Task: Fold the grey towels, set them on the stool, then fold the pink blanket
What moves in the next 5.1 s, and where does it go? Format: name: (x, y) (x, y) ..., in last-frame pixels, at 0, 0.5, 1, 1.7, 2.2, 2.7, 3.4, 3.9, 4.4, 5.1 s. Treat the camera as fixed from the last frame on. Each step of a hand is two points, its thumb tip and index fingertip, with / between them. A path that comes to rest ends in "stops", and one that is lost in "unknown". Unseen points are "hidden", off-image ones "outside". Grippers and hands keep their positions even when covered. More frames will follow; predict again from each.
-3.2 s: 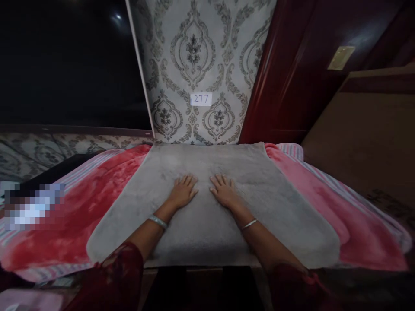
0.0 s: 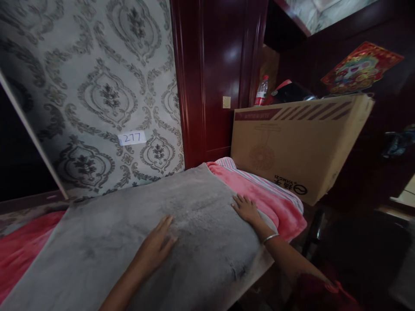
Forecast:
grey towel: (159, 232) (159, 232) (154, 222) (160, 231) (160, 231) (160, 231) (172, 243) (168, 244) stops
left hand: (172, 239)/(173, 217) (175, 235)/(175, 219) (173, 241)/(177, 219) (174, 237)/(178, 220) (173, 233)/(169, 219) (42, 298)/(36, 287) (19, 292)/(12, 297) (15, 290)/(10, 296) (23, 298)/(31, 293) (32, 304)/(45, 285)
right hand: (232, 204)/(233, 197) (223, 183)/(224, 178) (214, 175)/(216, 177) (199, 195)/(198, 189) (207, 208)/(205, 199) (206, 215)/(205, 206) unknown

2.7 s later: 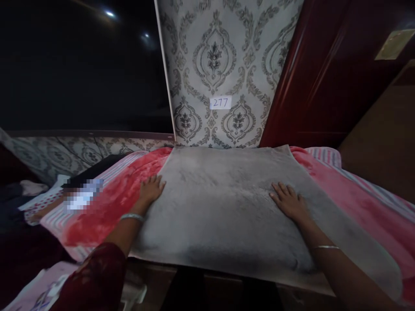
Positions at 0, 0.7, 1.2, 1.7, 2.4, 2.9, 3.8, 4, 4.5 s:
grey towel: (233, 199) (231, 197) (226, 196) (227, 195) (227, 195) (227, 193) (227, 195) (227, 194) (228, 200)
left hand: (164, 183)/(161, 177) (156, 175)/(153, 176) (155, 173)/(153, 175) (159, 178)/(160, 178) (161, 183)/(164, 178) (156, 177)/(159, 177) (154, 177)/(157, 177) (152, 175)/(153, 176) unknown

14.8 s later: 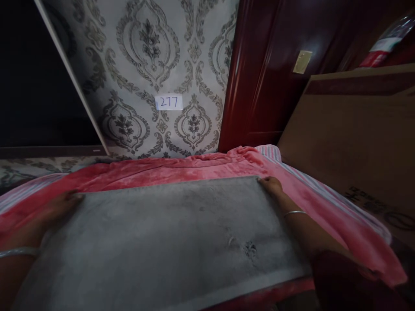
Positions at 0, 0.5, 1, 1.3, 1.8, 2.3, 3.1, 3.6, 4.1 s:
grey towel: (178, 238) (175, 237) (184, 237) (180, 247) stops
right hand: (257, 179)/(259, 183) (261, 174)/(260, 178) (255, 182)/(262, 175) (237, 207)/(235, 193) (237, 206)/(235, 193) (247, 219)/(244, 204) (216, 196)/(214, 187) (242, 189)/(241, 181) (246, 185)/(247, 180)

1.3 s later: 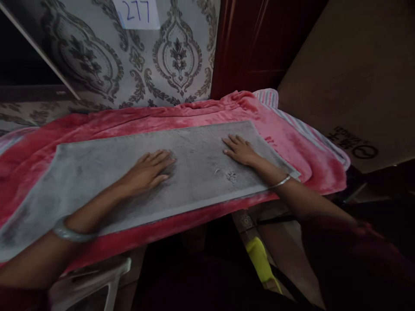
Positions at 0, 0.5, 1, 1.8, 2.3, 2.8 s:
left hand: (168, 177)/(173, 163) (173, 179)/(178, 165) (69, 201)/(61, 186) (141, 156)/(137, 144) (91, 154)/(89, 148) (86, 153)/(77, 147)
right hand: (223, 152)/(222, 140) (222, 150)/(222, 140) (231, 160)/(230, 149) (204, 143)/(202, 136) (230, 137)/(229, 131) (234, 133)/(235, 129)

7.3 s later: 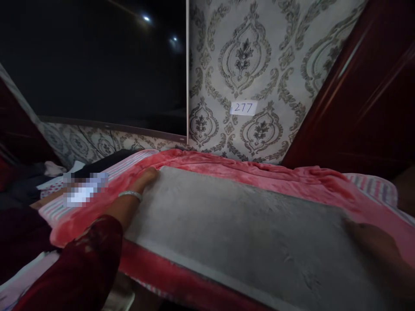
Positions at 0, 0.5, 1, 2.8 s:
right hand: (348, 218)/(346, 232) (341, 204)/(349, 214) (322, 197)/(330, 196) unknown

